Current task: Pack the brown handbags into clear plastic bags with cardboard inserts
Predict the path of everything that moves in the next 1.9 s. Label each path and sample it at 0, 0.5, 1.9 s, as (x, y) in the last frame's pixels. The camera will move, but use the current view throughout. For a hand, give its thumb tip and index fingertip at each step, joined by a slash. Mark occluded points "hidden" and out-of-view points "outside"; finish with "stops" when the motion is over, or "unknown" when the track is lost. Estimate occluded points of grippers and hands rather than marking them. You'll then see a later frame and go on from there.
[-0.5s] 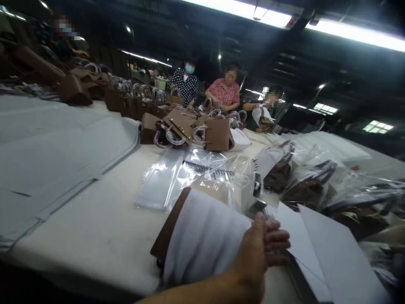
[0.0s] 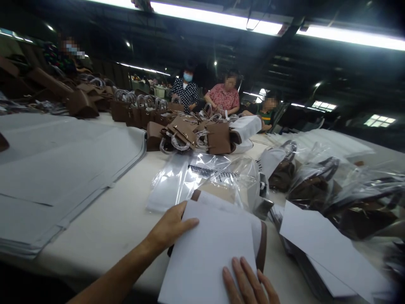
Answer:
brown handbag wrapped in white foam: (228, 232) (215, 231) (218, 238)
white cardboard sheet: (209, 253) (227, 231) (224, 235)
left hand: (201, 217)/(202, 209) (222, 225)/(221, 212) (211, 218)/(210, 195)

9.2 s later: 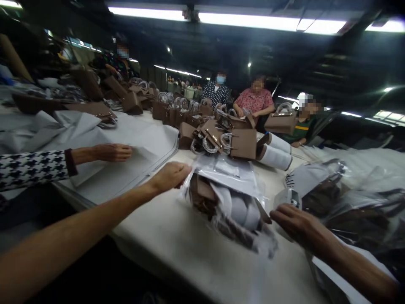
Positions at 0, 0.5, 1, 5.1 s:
brown handbag wrapped in white foam: (228, 209) (240, 163) (234, 221) hidden
white cardboard sheet: hidden (233, 191) (230, 243) hidden
clear plastic bag with black logo: (228, 207) (238, 152) (236, 211) hidden
left hand: (192, 168)/(184, 182) (205, 77)/(201, 78) (201, 144)/(196, 149) (246, 210)/(244, 206)

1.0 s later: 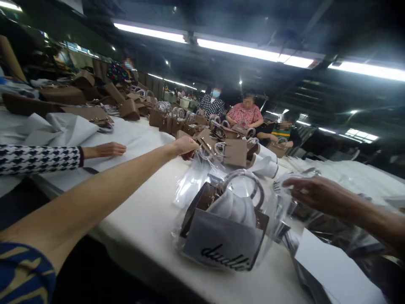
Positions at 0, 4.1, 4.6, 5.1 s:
brown handbag wrapped in white foam: (227, 215) hidden hidden (293, 195)
white cardboard sheet: (223, 241) hidden (290, 185) (290, 185)
clear plastic bag with black logo: (228, 211) hidden (295, 190) (295, 190)
left hand: (198, 150)/(194, 154) (237, 212)/(235, 209) unknown

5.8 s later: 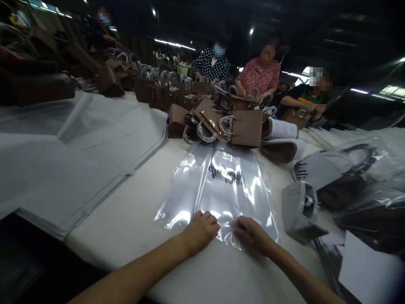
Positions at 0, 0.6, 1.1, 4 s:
clear plastic bag with black logo: (221, 193) (225, 191) (226, 192) (232, 181)
left hand: (219, 236)/(217, 231) (224, 222)/(220, 224) (231, 228)/(224, 234) (281, 205)/(282, 204)
right hand: (235, 228)/(239, 232) (247, 224)/(234, 222) (239, 221)/(240, 234) (301, 298)/(298, 299)

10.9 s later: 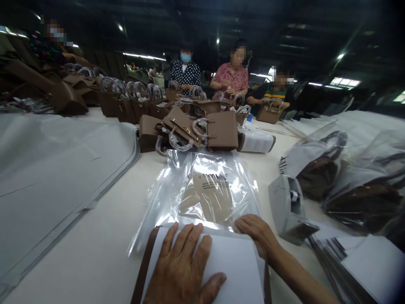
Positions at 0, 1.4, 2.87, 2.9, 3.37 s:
clear plastic bag with black logo: (209, 190) (203, 191) (197, 189) (197, 189) (202, 196)
brown handbag wrapped in white foam: (202, 266) (212, 289) hidden hidden (217, 298)
white cardboard sheet: (209, 269) (216, 284) (205, 299) stops
left hand: (218, 268)/(211, 242) outside/(211, 246) (173, 217)/(174, 217) (175, 218)/(175, 217) (169, 222)/(173, 216)
right hand: (239, 224)/(236, 227) (221, 194)/(225, 198) (235, 247)/(240, 219) (227, 243)/(232, 216) (279, 226)/(279, 219)

